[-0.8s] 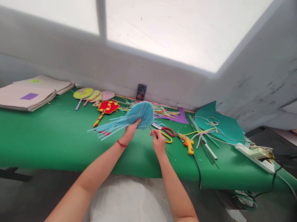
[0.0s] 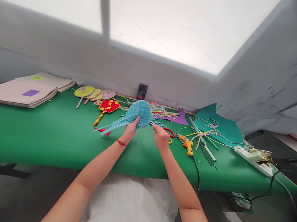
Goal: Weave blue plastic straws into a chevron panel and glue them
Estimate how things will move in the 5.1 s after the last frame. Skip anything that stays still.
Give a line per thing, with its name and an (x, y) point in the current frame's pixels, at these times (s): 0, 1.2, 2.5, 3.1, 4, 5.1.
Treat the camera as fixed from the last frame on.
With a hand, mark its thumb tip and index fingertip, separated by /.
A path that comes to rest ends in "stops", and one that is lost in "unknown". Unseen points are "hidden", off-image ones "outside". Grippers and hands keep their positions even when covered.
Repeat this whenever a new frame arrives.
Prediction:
blue woven chevron straw panel: (140, 114) (138, 115) (139, 115) (161, 98) (135, 113) (147, 120)
left hand: (140, 116)/(137, 111) (134, 114)/(136, 114) (138, 115)/(134, 110) (142, 119)/(143, 110) (137, 115)/(136, 113) (139, 122)/(143, 116)
right hand: (155, 127)/(152, 128) (154, 130)/(149, 128) (151, 130)/(148, 129) (162, 120)/(160, 122) (145, 133)/(147, 132) (161, 130)/(160, 132)

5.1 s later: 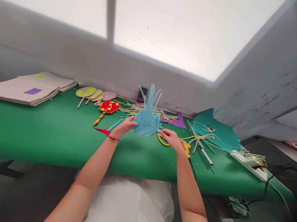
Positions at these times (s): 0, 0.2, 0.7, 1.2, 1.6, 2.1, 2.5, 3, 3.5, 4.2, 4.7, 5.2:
blue woven chevron straw panel: (147, 122) (146, 125) (144, 128) (145, 127) (145, 127) (146, 127) (147, 127) (146, 127) (146, 127) (145, 127) stops
left hand: (139, 123)/(143, 117) (142, 127)/(144, 123) (144, 130)/(144, 125) (145, 130)/(144, 126) (145, 127)/(145, 123) (145, 128)/(144, 124) (146, 129)/(144, 127) (146, 128)/(144, 125) stops

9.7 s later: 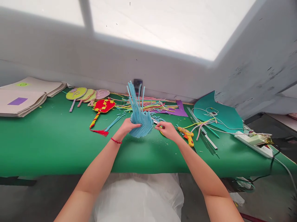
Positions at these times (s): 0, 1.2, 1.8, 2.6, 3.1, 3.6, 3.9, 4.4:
blue woven chevron straw panel: (142, 123) (141, 123) (139, 120) (141, 121) (142, 121) (140, 118) (140, 119) (138, 116)
left hand: (143, 125)/(141, 120) (143, 124)/(140, 119) (141, 121)/(138, 117) (143, 122)/(140, 118) (143, 123)/(141, 119) (140, 120)/(138, 116) (140, 121)/(137, 119) (138, 116)/(135, 114)
right hand: (156, 128)/(157, 129) (158, 125)/(156, 128) (156, 121)/(154, 124) (158, 123)/(155, 125) (157, 124)/(155, 126) (154, 121)/(153, 123) (152, 122)/(150, 123) (153, 120)/(151, 122)

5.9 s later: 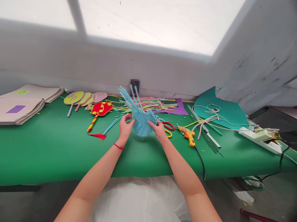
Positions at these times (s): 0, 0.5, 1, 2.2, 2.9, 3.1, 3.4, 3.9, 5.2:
blue woven chevron straw panel: (143, 121) (143, 121) (143, 121) (143, 121) (143, 120) (145, 120) (146, 124) (145, 126) (141, 128)
left hand: (135, 119)/(132, 115) (140, 124)/(140, 123) (140, 125)/(140, 124) (141, 126)/(140, 129) (141, 125)/(141, 128) (143, 126)/(144, 125) (139, 119)/(138, 116) (142, 124)/(142, 123) (142, 125)/(139, 121)
right hand: (149, 122)/(150, 118) (147, 123)/(149, 120) (145, 123)/(147, 119) (143, 125)/(146, 120) (144, 124)/(147, 118) (147, 122)/(150, 118) (150, 124)/(151, 119) (161, 115)/(158, 117) (157, 118)/(158, 119)

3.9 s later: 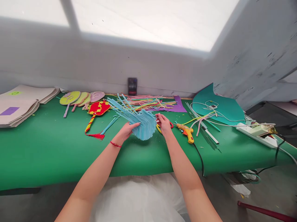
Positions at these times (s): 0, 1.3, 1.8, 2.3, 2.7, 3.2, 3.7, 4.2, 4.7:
blue woven chevron straw panel: (143, 125) (140, 127) (140, 128) (150, 130) (149, 131) (143, 134) (140, 133) (148, 120) (144, 124)
left hand: (141, 123)/(140, 122) (140, 124)/(137, 120) (141, 124)/(139, 121) (144, 133)/(142, 140) (140, 126)/(141, 133) (141, 123)/(142, 121) (137, 120)/(137, 122) (133, 114)/(134, 120) (139, 121)/(140, 123)
right hand: (159, 114)/(156, 115) (155, 116)/(156, 118) (156, 116)/(156, 117) (162, 113)/(162, 114) (160, 114)/(160, 115) (154, 116)/(153, 116) (153, 117)/(152, 117) (168, 112)/(169, 113) (163, 113)/(163, 114)

